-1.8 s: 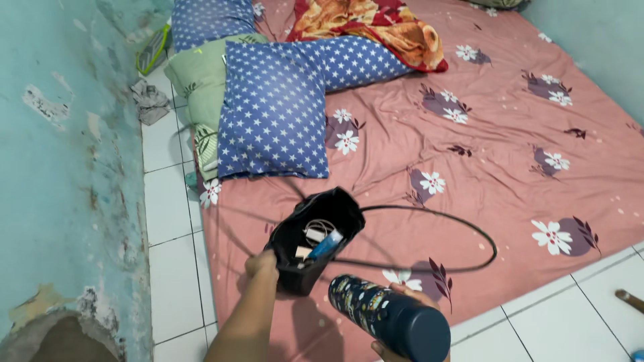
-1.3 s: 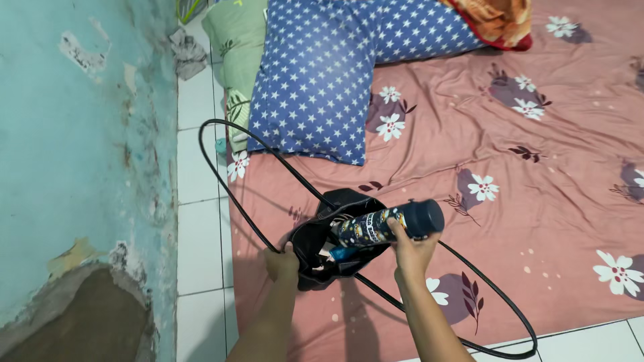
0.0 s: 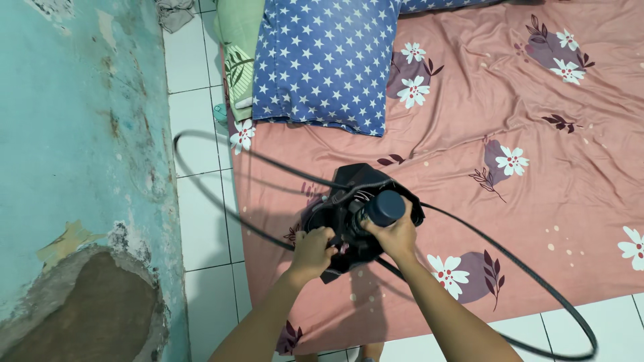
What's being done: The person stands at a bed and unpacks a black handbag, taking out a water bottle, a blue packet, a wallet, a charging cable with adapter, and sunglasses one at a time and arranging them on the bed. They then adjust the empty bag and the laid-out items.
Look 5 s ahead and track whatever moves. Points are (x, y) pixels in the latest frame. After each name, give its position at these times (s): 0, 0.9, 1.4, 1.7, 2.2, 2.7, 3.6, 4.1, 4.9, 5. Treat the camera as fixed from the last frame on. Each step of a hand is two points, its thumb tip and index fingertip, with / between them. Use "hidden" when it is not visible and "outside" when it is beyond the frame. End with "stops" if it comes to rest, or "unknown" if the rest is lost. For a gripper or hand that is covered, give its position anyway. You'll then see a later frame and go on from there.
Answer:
black handbag: (357, 221) (353, 219) (333, 217) (327, 228) (328, 238) (334, 233) (353, 226) (343, 236) (352, 275) (351, 257)
navy patterned water bottle: (376, 213) (347, 209) (319, 218) (319, 218) hidden hidden hidden hidden hidden hidden
left hand: (335, 251)/(334, 248) (319, 257)/(331, 248) (295, 274)/(304, 267) (298, 293)/(304, 290) (273, 313)/(279, 311) (268, 286)/(273, 274) (311, 264)/(305, 253) (312, 277)/(288, 241) (302, 218)/(304, 233) (302, 199)/(304, 217)
right hand: (363, 222)/(392, 197) (363, 197)/(375, 188) (306, 249)/(305, 249) (318, 270)/(315, 274) (339, 239)/(344, 236) (388, 187)/(392, 183) (386, 231)/(381, 214) (362, 260)/(397, 200) (385, 167)/(400, 191) (393, 148)/(405, 172)

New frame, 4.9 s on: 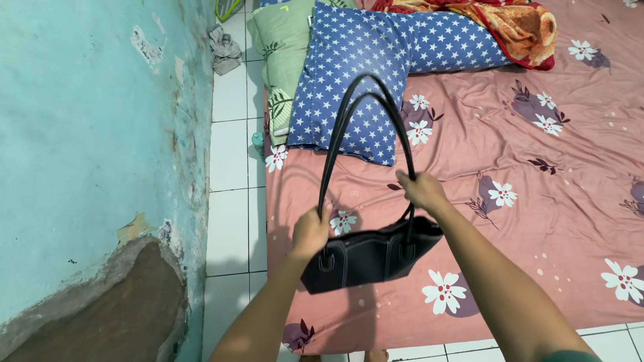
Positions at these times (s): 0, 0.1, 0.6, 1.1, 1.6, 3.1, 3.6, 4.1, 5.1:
black handbag: (367, 256) (367, 241) (342, 217) (350, 257) (350, 274) outside outside outside outside
left hand: (331, 204)/(330, 220) (333, 190)/(331, 207) (336, 246)/(335, 238) (365, 321)/(356, 315) (370, 346)/(369, 334) (439, 337)/(441, 328) outside outside (425, 331)/(416, 316)
right hand: (396, 173)/(407, 194) (403, 157)/(411, 178) (409, 225)/(407, 229) (408, 292)/(410, 288) (382, 336)/(385, 319) (394, 350)/(393, 334) outside unknown

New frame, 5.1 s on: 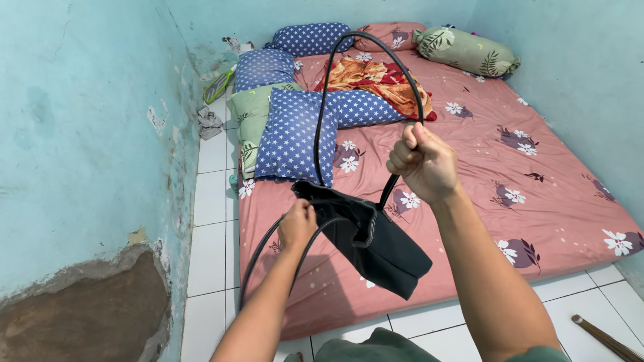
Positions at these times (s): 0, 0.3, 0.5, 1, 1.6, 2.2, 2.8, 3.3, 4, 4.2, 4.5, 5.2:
black handbag: (367, 239) (363, 240) (362, 240) (359, 248) (366, 260) (356, 254) (349, 238) (333, 255) (335, 254) (333, 255) (338, 259) (346, 261)
left hand: (311, 209)/(307, 205) (335, 235)/(342, 218) (338, 235)/(341, 228) (343, 239)/(350, 239) (352, 258)/(354, 258) (347, 241)/(335, 220) (292, 207)/(290, 209) (312, 213)/(308, 216) (317, 209)/(312, 213) (318, 210)/(313, 213) stops
right hand: (421, 123)/(414, 144) (428, 122)/(420, 142) (436, 126)/(429, 145) (398, 147)/(431, 115) (349, 232)/(351, 230) (341, 209)/(341, 206) (348, 201)/(346, 198) (334, 230)/(337, 229) (327, 235)/(323, 216) (326, 234)/(317, 219) (328, 236)/(319, 230) (335, 234)/(331, 229)

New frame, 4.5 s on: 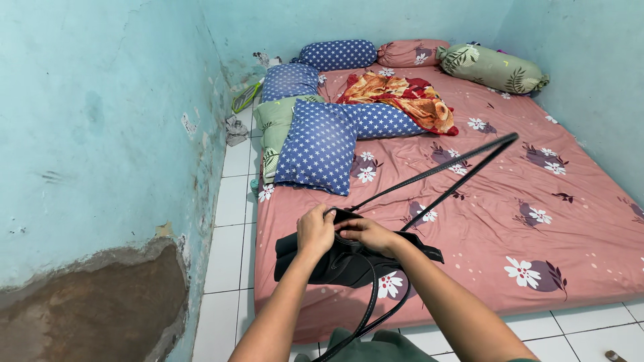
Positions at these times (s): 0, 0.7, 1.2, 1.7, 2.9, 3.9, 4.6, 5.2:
black handbag: (349, 257) (357, 260) (344, 260) (347, 257) (335, 238) (318, 245) (332, 247) (335, 270)
left hand: (332, 210)/(328, 214) (334, 213)/(329, 214) (332, 214)/(327, 218) (323, 212)/(318, 215) (305, 203)/(301, 210) (302, 202)/(298, 211) (289, 248)/(280, 247) (310, 248)/(297, 241)
right hand: (341, 236)/(333, 230) (347, 234)/(344, 229) (339, 243)/(332, 238) (337, 229)/(338, 229) (384, 215)/(382, 215) (341, 257)/(344, 230) (351, 241)/(348, 236) (356, 254)/(349, 249)

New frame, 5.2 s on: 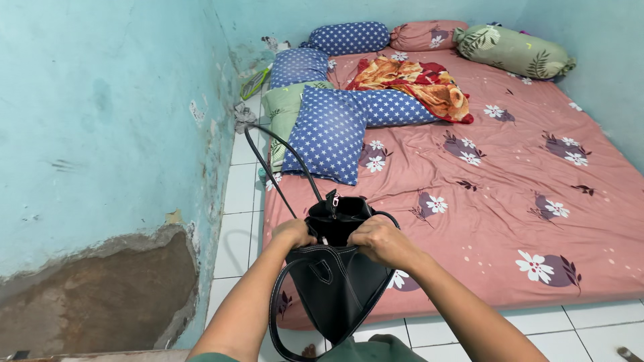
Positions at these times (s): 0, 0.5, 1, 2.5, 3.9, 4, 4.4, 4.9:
black handbag: (339, 263) (347, 231) (360, 231) (345, 246) (329, 224) stops
navy patterned water bottle: hidden (346, 233) (346, 233) (346, 233) (346, 233) (346, 233) (319, 213) (317, 195)
left hand: (315, 241)/(302, 233) (315, 205)/(310, 206) (334, 186)/(333, 183) (302, 214)/(296, 218) (317, 240)/(316, 223) (317, 243)/(316, 223) (316, 243)/(312, 224) (309, 225)/(310, 220)
right hand: (360, 249)/(353, 244) (377, 245)/(370, 241) (386, 267)/(389, 252) (379, 231)/(369, 221) (335, 214)/(331, 209) (328, 228)/(324, 224) (340, 253)/(332, 240) (334, 245)/(333, 226)

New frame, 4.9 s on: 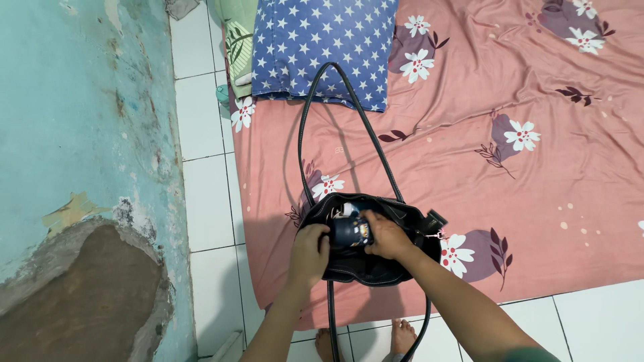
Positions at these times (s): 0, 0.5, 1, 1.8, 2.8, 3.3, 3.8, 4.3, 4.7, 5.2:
black handbag: (366, 241) (347, 221) (344, 219) (296, 218) stops
navy patterned water bottle: (352, 232) (390, 214) (439, 209) (532, 219) (588, 201) (615, 201) (638, 203) (631, 208) stops
left hand: (327, 238)/(327, 227) (364, 265)/(355, 249) (379, 276)/(372, 262) (544, 228)/(541, 199) (623, 218)/(626, 198) (633, 219)/(640, 198) (643, 217)/outside (612, 215)/(613, 182) (486, 229)/(481, 197) (355, 242)/(345, 217)
right hand: (368, 253)/(363, 217) (392, 246)/(399, 210) (492, 204)/(436, 200) (595, 219)/(579, 197) (605, 214)/outside (620, 214)/outside (642, 223)/outside outside (518, 199)/(522, 182) (383, 215)/(378, 202)

